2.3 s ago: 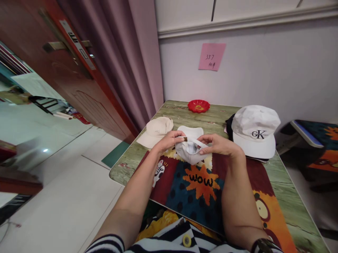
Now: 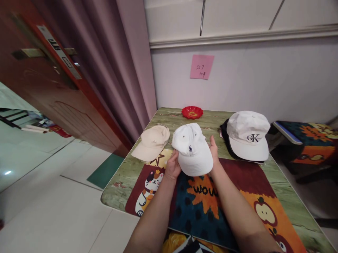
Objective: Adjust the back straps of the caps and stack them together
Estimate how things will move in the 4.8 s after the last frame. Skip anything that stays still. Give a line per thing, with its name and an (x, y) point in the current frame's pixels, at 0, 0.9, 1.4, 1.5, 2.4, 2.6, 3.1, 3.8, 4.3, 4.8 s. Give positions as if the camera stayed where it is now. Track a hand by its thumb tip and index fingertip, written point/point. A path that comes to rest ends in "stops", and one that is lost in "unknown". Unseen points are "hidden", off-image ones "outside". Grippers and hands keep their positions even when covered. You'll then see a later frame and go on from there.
white cap with small navy logo: (192, 148) (256, 109) (248, 131) (250, 133) stops
beige baseball cap: (152, 142) (152, 142) (152, 142) (152, 142) (152, 142) (152, 142) (157, 141) (166, 139) (182, 146) (181, 150)
left hand: (179, 151)/(179, 145) (182, 152)/(185, 148) (182, 152)/(184, 149) (182, 152)/(185, 150) (182, 153)/(187, 153) (185, 157)/(187, 156) (159, 150)/(153, 130) (165, 144)/(166, 135) (183, 160)/(175, 153) (173, 163)/(162, 158)
right hand: (210, 135)/(195, 139) (269, 134)/(271, 129) (270, 143)/(280, 140) (263, 139)/(288, 138) (208, 140)/(213, 133) (195, 140)/(195, 139) (189, 142)/(190, 142) (191, 135)/(183, 142) (195, 140)/(197, 137) (196, 140)/(196, 139)

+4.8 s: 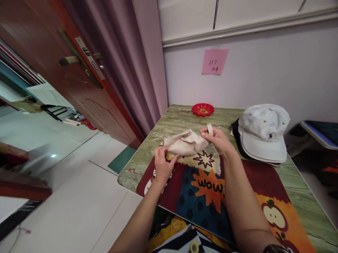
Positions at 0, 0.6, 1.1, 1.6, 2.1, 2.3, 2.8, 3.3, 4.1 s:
beige baseball cap: (186, 143) (195, 145) (196, 147) (196, 148) (194, 148) stops
left hand: (178, 155)/(169, 149) (186, 149)/(188, 148) (189, 136)/(185, 139) (193, 140)/(190, 142) (192, 137)/(189, 140) (188, 136)/(185, 139) (185, 137)/(184, 140) (187, 136)/(185, 138) (191, 139)/(189, 140)
right hand: (201, 134)/(201, 134) (209, 127)/(207, 132) (200, 133)/(202, 139) (194, 138)/(196, 141) (190, 137)/(193, 140) (194, 132)/(194, 137) (194, 136)/(195, 142) (195, 138)/(196, 144) (197, 141)/(196, 144)

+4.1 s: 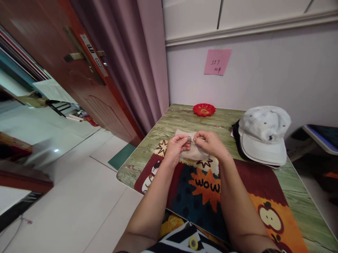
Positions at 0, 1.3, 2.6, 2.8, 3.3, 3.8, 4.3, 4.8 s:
beige baseball cap: (192, 147) (193, 148) (193, 147) (193, 148) (190, 147) (188, 146) (184, 155) (191, 143)
left hand: (190, 138)/(188, 139) (190, 140)/(189, 139) (190, 139)/(188, 139) (190, 137)/(187, 132) (190, 143)/(189, 142) (178, 154)/(180, 146) (166, 123)/(179, 128) (173, 134)/(183, 132)
right hand: (196, 141)/(195, 143) (199, 140)/(199, 143) (197, 139)/(197, 143) (200, 135)/(197, 140) (198, 147)/(196, 145) (203, 155)/(203, 152) (206, 124)/(194, 127) (209, 134)/(202, 131)

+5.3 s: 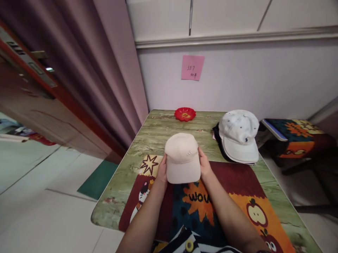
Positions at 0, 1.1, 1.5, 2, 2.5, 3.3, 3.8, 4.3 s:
beige baseball cap: (182, 157) (251, 122) (239, 129) (239, 130) (240, 131) (243, 133) stops
left hand: (168, 153)/(178, 151) (173, 154)/(178, 152) (174, 154)/(178, 151) (174, 154)/(178, 152) (175, 155)/(178, 153) (192, 141)/(191, 146) (185, 134)/(184, 109) (183, 131)/(182, 106)
right hand: (195, 148)/(187, 149) (266, 136)/(266, 136) (256, 141)/(258, 142) (251, 139)/(270, 135) unknown

